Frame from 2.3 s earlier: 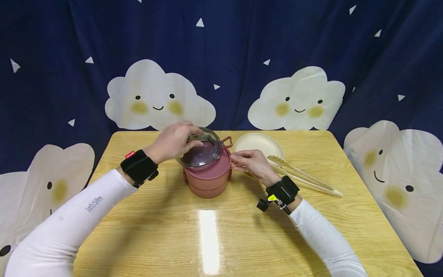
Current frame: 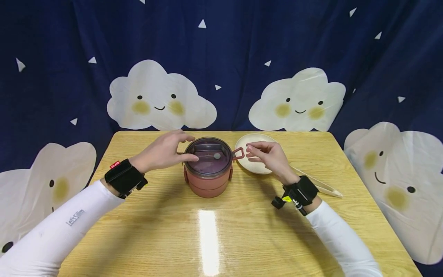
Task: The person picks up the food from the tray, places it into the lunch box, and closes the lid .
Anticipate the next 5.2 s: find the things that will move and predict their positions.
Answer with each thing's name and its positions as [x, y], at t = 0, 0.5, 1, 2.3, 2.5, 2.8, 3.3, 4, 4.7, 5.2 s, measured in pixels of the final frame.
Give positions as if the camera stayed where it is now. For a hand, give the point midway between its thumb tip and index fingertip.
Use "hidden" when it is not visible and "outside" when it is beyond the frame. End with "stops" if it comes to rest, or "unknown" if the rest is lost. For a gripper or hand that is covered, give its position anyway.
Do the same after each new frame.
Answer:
left hand: [198, 150] [184, 160] [184, 160] [186, 161] [186, 162] [186, 161] [184, 153] [188, 159] stops
right hand: [249, 147] [239, 154] [235, 156] [234, 160] [234, 160] [234, 159] [234, 153] [231, 156] stops

